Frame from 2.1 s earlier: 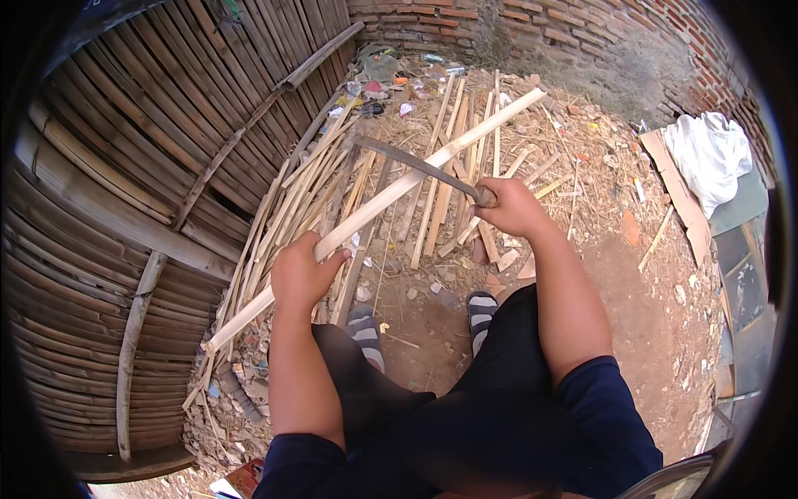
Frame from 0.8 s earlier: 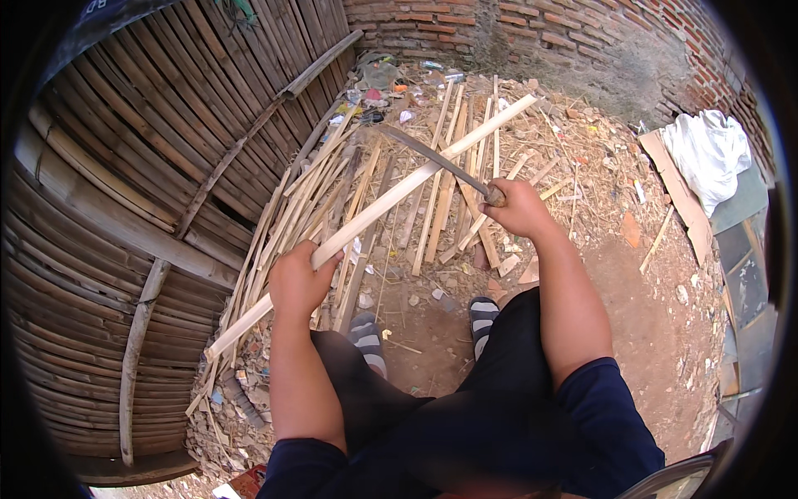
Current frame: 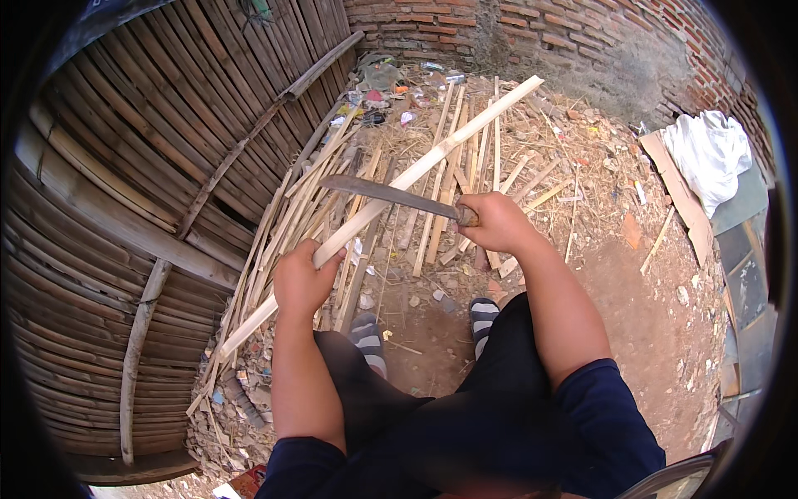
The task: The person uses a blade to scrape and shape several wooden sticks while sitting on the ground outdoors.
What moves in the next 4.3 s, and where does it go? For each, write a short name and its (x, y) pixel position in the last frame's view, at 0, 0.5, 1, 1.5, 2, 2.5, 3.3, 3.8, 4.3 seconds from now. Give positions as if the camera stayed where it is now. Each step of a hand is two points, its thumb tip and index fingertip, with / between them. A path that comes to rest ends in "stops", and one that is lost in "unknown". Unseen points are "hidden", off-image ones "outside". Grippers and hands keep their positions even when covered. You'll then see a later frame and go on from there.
long pale wooden stick: (378, 205) (375, 203) (370, 200) (383, 209) (387, 200) (358, 185) (372, 199) (371, 202) (376, 206)
machete with wooden handle: (401, 197) (470, 142) (438, 153) (383, 223) (436, 161) (458, 140) (413, 186) (483, 124) (406, 191)
left hand: (341, 254)/(320, 257) (338, 252)/(317, 255) (330, 255)/(308, 258) (341, 258)/(319, 260) (343, 252)/(323, 256) (318, 251)/(298, 256) (336, 255)/(314, 256) stops
right hand: (460, 231)/(462, 215) (487, 195)/(496, 182) (481, 202)/(489, 189) (454, 237)/(455, 223) (475, 211)/(481, 195) (480, 198)/(490, 187) (462, 224)/(466, 207) (493, 186)/(504, 177) (465, 222)/(469, 207)

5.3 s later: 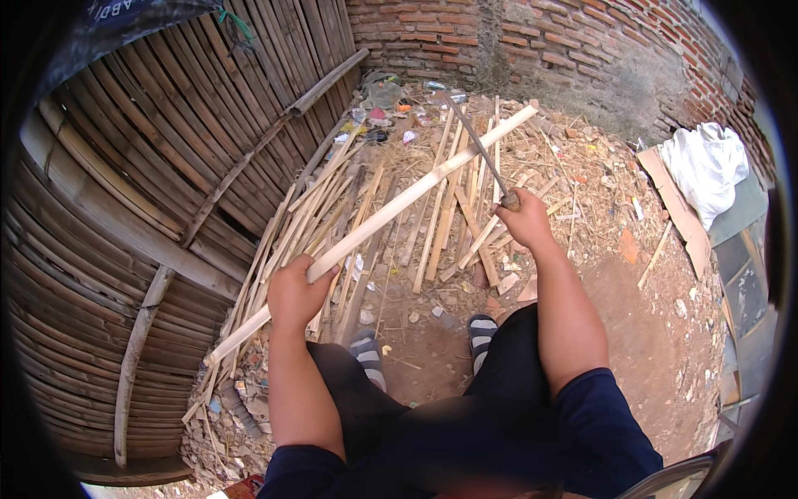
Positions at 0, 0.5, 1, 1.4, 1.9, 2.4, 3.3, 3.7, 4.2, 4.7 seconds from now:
machete with wooden handle: (481, 148) (439, 176) (391, 241) (489, 145) (432, 180) (394, 221) (396, 208) (432, 177) (490, 150) (412, 201)
right hand: (493, 207)/(503, 196) (468, 230)/(474, 218) (453, 263)/(455, 245) (493, 203)/(505, 195) (470, 227)/(475, 214) (456, 250)/(458, 234) (455, 241)/(457, 223) (471, 230)/(477, 215) (500, 206)/(510, 196) (462, 240)/(467, 223)

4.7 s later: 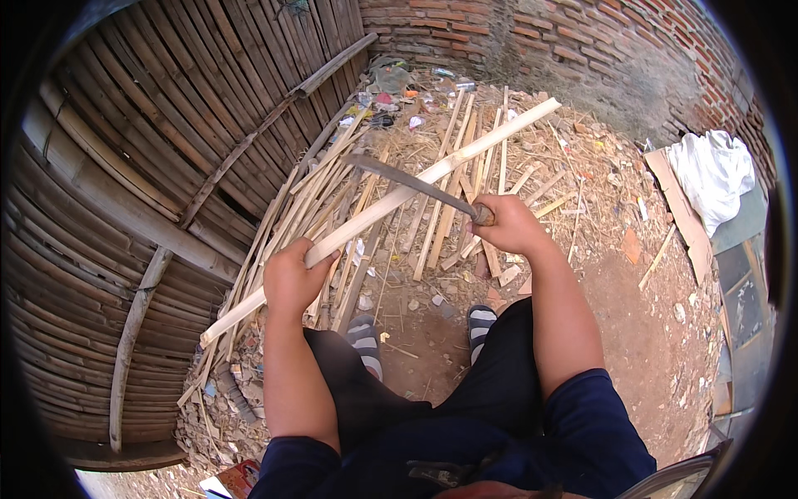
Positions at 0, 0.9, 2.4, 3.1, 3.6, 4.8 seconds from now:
long pale wooden stick: (380, 208) (379, 206) (377, 204) (383, 216) (382, 213) (393, 226)
machete with wooden handle: (421, 186) (497, 138) (477, 152) (483, 152) (428, 181) (391, 231)
left hand: (334, 256)/(312, 257) (334, 254)/(312, 253) (336, 252)/(314, 252) (343, 258)/(321, 258) (343, 257)/(320, 256) (353, 266)/(332, 268)
right hand: (471, 228)/(477, 211) (509, 200)/(520, 192) (495, 213)/(502, 202) (497, 207)/(507, 193) (467, 230)/(473, 215) (455, 252)/(458, 234)

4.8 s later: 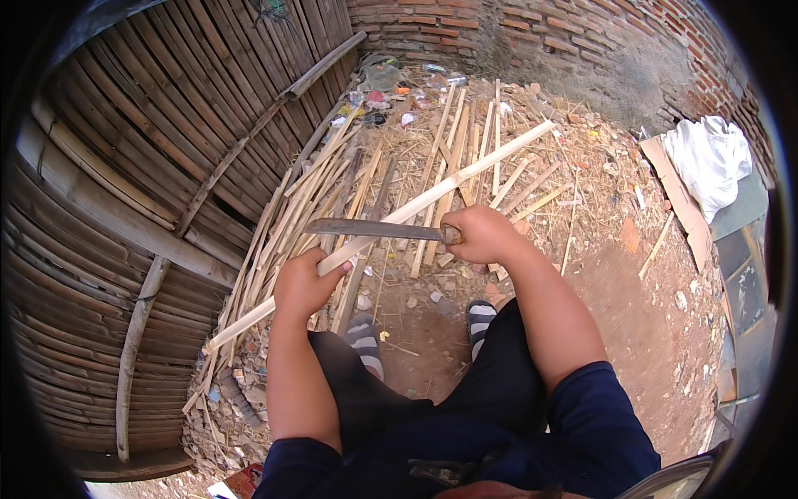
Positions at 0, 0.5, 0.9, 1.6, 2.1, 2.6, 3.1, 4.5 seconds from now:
long pale wooden stick: (384, 225) (376, 208) (376, 211) (379, 218) (373, 209) (369, 210) (378, 212) (377, 216)
machete with wooden handle: (383, 230) (475, 142) (381, 213) (377, 233) (433, 161) (478, 137) (386, 214) (377, 234)
left hand: (346, 267)/(325, 270) (339, 258)/(319, 261) stops
right hand: (448, 248)/(451, 230) (491, 198)/(502, 190) (444, 241)/(449, 225) (444, 251)/(446, 234) (472, 215)/(478, 199) (495, 194)/(506, 186) (452, 238)/(454, 222) (447, 251)/(445, 232)

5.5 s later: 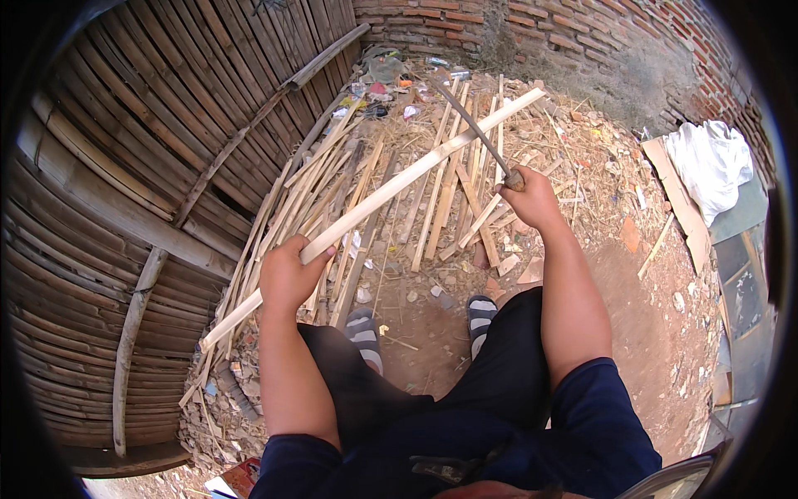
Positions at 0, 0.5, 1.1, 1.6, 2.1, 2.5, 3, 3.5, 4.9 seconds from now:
machete with wooden handle: (480, 133) (380, 212) (379, 217) (467, 145) (443, 147) (416, 177) (488, 127) (393, 203) (381, 223)
right hand: (495, 191)/(504, 179) (450, 239)/(451, 221) (449, 241)/(453, 227) (491, 200)/(500, 189) (480, 202)/(487, 190) (466, 222)/(470, 207) (505, 187)/(515, 180) (454, 232)/(460, 215) (447, 241)/(450, 224)

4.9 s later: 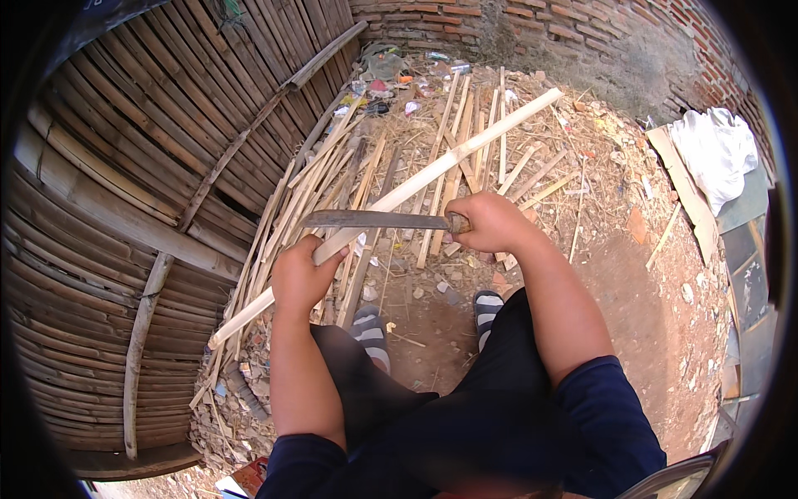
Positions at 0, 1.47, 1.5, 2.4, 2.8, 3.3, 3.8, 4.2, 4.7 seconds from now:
machete with wooden handle: (387, 220) (383, 224) (386, 214) (490, 125) (381, 219) (501, 127) (450, 144) (446, 146) (499, 120)
left hand: (343, 250)/(322, 250) (348, 253)/(326, 254) (347, 253)/(325, 255) (342, 250)/(321, 255) (359, 254)/(336, 258) (348, 251)/(326, 256) (341, 253)/(319, 256) (350, 248)/(327, 255) (340, 247)/(319, 253)
right hand: (453, 237)/(456, 220) (452, 238)/(455, 223) (454, 235)/(457, 220) (501, 185)/(508, 176) (449, 241)/(452, 222) (503, 183)/(515, 174) (485, 194)/(492, 182) (483, 200)/(490, 186) (509, 180)/(520, 174)

